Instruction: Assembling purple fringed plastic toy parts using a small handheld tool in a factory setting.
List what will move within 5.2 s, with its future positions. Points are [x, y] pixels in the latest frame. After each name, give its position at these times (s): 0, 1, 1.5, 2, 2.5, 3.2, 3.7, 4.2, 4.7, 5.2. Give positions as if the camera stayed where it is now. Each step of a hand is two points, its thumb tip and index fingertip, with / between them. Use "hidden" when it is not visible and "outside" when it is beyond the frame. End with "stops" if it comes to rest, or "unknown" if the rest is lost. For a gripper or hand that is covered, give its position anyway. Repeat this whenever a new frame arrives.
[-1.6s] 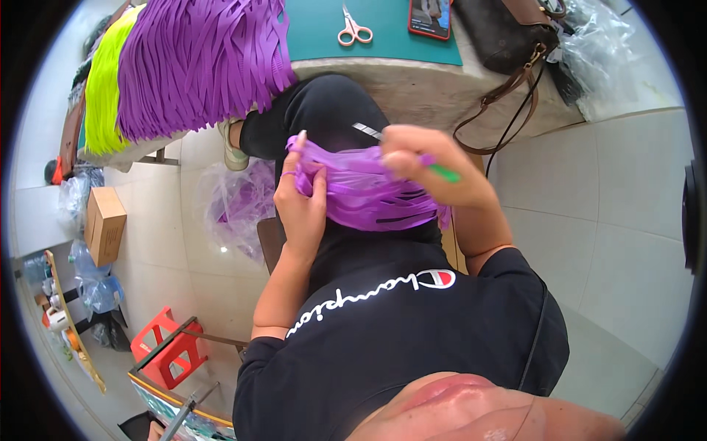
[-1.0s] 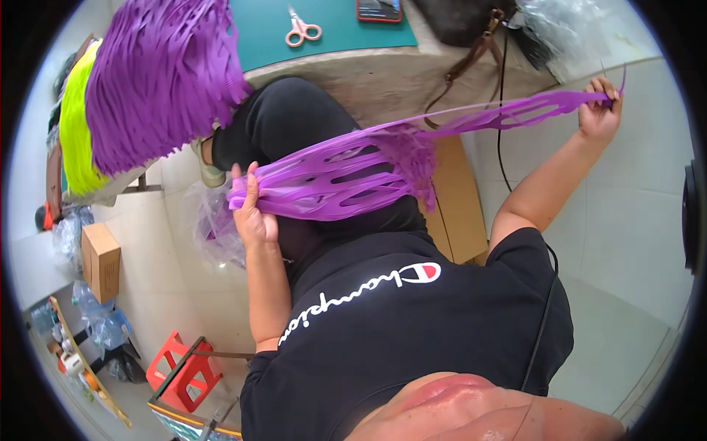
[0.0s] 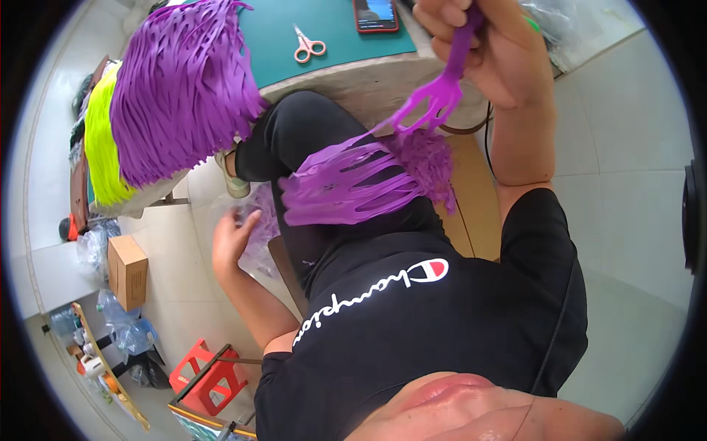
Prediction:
green-handled craft knife: [531, 23] [384, 77] [382, 145] [390, 158] [365, 136] [392, 135] [395, 139] [382, 122] [381, 111] [410, 61]
purple slotted rubber strap: [425, 108] [344, 171] [322, 160] [321, 158] [330, 156] [338, 149] [336, 151] [343, 161] [353, 161] [353, 156]
left hand: [266, 214]/[253, 207] [311, 163]/[316, 136] [322, 162]/[294, 134] [316, 160]/[287, 137] [314, 158]/[305, 148] [323, 151]/[325, 152] [327, 153]/[323, 141] [350, 173]/[326, 133] [363, 186]/[339, 135] [374, 255]/[387, 182]
right hand: outside [348, 61]/[346, 87] [386, 110]/[372, 168] [378, 147]/[364, 177] [337, 141]/[338, 141] [398, 104]/[366, 158] [372, 123]/[356, 151] [353, 127]/[357, 123] [356, 110]/[359, 109] [400, 46]/[396, 49]

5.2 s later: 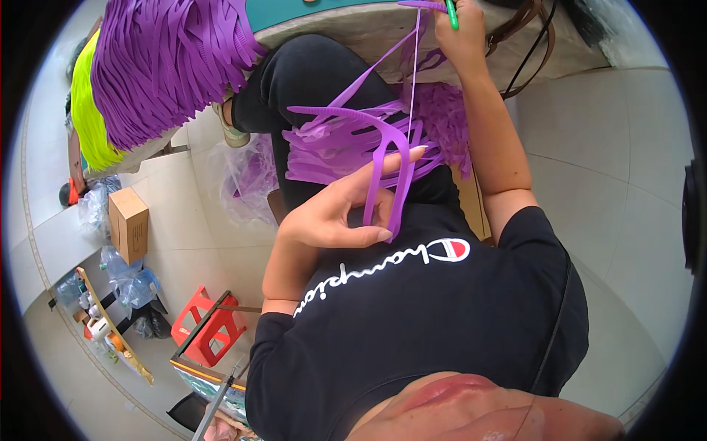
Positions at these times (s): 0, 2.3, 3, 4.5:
green-handled craft knife: [451, 11] hidden hidden [436, 123]
small pink scissors: outside outside outside [389, 125]
purple slotted rubber strap: hidden [318, 116] [302, 106] [326, 99]
left hand: [385, 243]/[408, 155] [338, 153]/[341, 138] [311, 136]/[317, 121] [324, 98]/[318, 75]

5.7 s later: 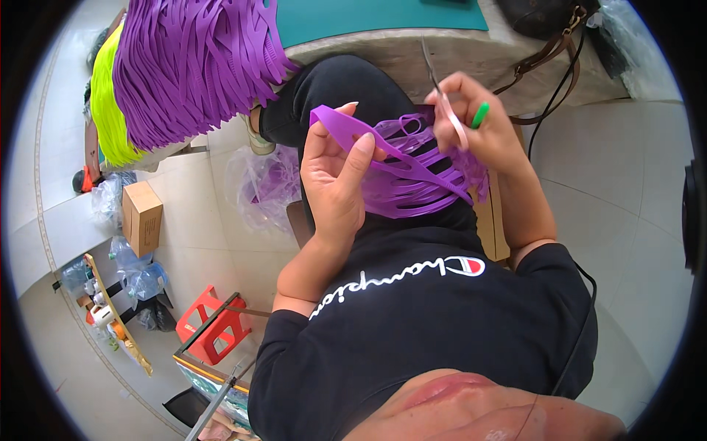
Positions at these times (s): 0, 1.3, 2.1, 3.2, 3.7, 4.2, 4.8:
green-handled craft knife: [479, 116] hidden outside [421, 125] [385, 136] [379, 143] [376, 150]
small pink scissors: [444, 99] [378, 4] stops
bundle of purple rubber straps: [409, 182] [409, 182] [409, 182] [381, 180] [373, 162] [377, 161] [388, 168]
purple slotted rubber strap: [381, 147] [220, 40] hidden hidden hidden hidden hidden
left hand: [368, 141]/[352, 108] [244, 160]/[273, 144] [298, 177]/[301, 180] [295, 185]/[336, 153] [319, 239]/[315, 215] [304, 219]/[302, 227] [316, 168]/[303, 158]

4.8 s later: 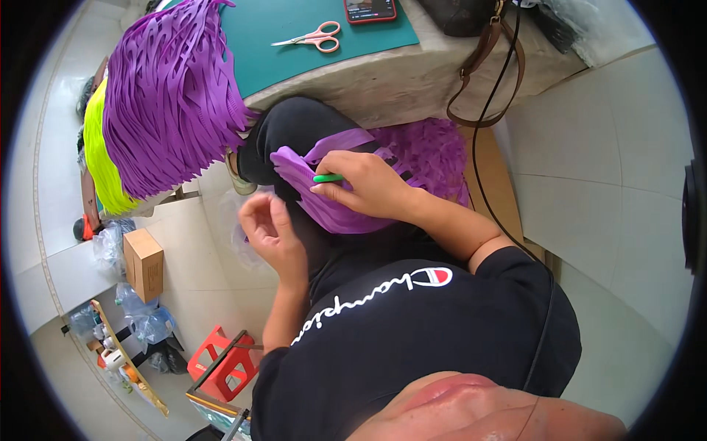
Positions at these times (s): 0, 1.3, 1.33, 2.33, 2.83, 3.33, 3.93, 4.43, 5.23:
green-handled craft knife: [328, 179] [406, 141] [405, 133] [433, 131] [365, 153] [367, 155] [438, 62] [377, 194] [373, 207]
bundle of purple rubber straps: [348, 193] [360, 191] [359, 188] [357, 190] [339, 197] [337, 200] [369, 204] [329, 190] [325, 192]
left hand: [278, 203]/[267, 196] [336, 201]/[334, 174] [329, 205]/[324, 177] [291, 189]/[309, 166] [308, 188]/[303, 172] [307, 190]/[303, 172] [346, 206]/[344, 201] [304, 174]/[302, 168] [302, 174]/[305, 174]
right hand: [321, 190]/[325, 176] [382, 155]/[384, 144] [379, 154]/[381, 141] [438, 89]/[419, 131] [342, 166]/[335, 160] [340, 170]/[334, 164] [384, 57]/[380, 53] [345, 182]/[340, 177] [349, 195]/[336, 191]

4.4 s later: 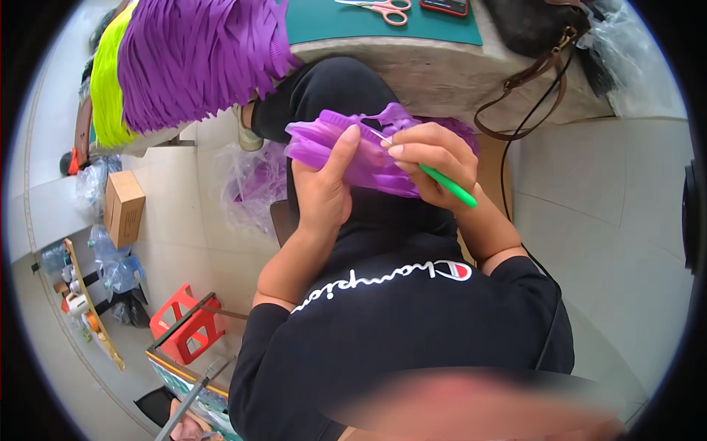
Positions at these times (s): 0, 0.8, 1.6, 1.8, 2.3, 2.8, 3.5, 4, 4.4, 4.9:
green-handled craft knife: [431, 173] [417, 186] [440, 151] [513, 148] hidden hidden [485, 148] [417, 151] [410, 158] [403, 156]
bundle of purple rubber straps: [370, 158] [365, 160] [396, 172] [399, 172] [371, 162] [376, 152] [360, 167] [351, 177] [338, 175] [340, 175]
purple slotted rubber strap: hidden hidden [365, 141] [408, 146] [492, 131] [546, 130] [457, 174] [411, 116] [377, 120] [361, 123]
left hand: [353, 134]/[351, 127] [351, 134]/[354, 134] [366, 152]/[343, 114] [366, 151]/[328, 105] [292, 140]/[258, 119] [256, 146]/[248, 137] [307, 173]/[262, 132] [320, 168]/[279, 126] [324, 167]/[283, 121] [330, 171]/[286, 123]
right hand: [398, 153]/[400, 146] [392, 168]/[386, 159] [397, 156]/[427, 149] [482, 151]/[498, 145] [638, 165]/[634, 166] [653, 161]/[650, 161] [467, 138]/[444, 154] [379, 127]/[371, 150] [373, 127]/[374, 182] [353, 131]/[364, 177]

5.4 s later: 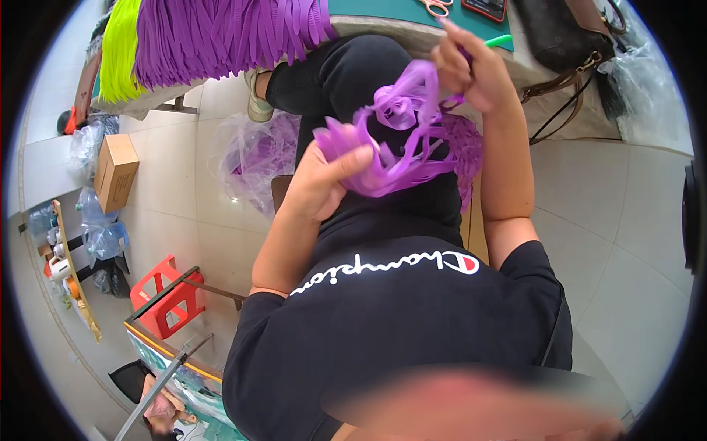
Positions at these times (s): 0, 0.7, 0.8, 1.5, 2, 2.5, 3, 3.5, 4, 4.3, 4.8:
green-handled craft knife: [493, 43] [435, 182] [435, 181] [443, 144] [539, 143] [610, 151] [540, 77] [509, 121] [458, 109] [466, 113] [459, 105]
bundle of purple rubber straps: [392, 154] [376, 143] [376, 142] [397, 150] [403, 150] [398, 136] [425, 160] [409, 157] [392, 158] [402, 153] [387, 151]
purple slotted rubber strap: [453, 99] [426, 157] [426, 154] [417, 104] [495, 121] [556, 142] [446, 39] hidden hidden hidden hidden
purple slotted rubber strap: hidden hidden hidden [367, 122] [500, 147] [510, 119] [452, 101] [432, 123] [391, 126] [410, 121] [403, 117]
left hand: [366, 154]/[371, 142] [364, 114]/[361, 118] [365, 113]/[362, 119] [387, 141]/[371, 109] [361, 130]/[328, 86] [334, 113]/[305, 76] [431, 149]/[424, 108] [397, 148]/[397, 140] [347, 128]/[340, 113] [390, 183]/[387, 147] [321, 149]/[306, 129]
right hand: [459, 21]/[465, 66] [391, 168]/[402, 161] [390, 165]/[401, 160] [393, 133]/[424, 136] [602, 176]/[596, 174] [606, 120]/[602, 130] [488, 45]/[505, 72] [456, 90]/[453, 112] [404, 119]/[434, 120] [415, 105]/[448, 113] [409, 91]/[439, 106]

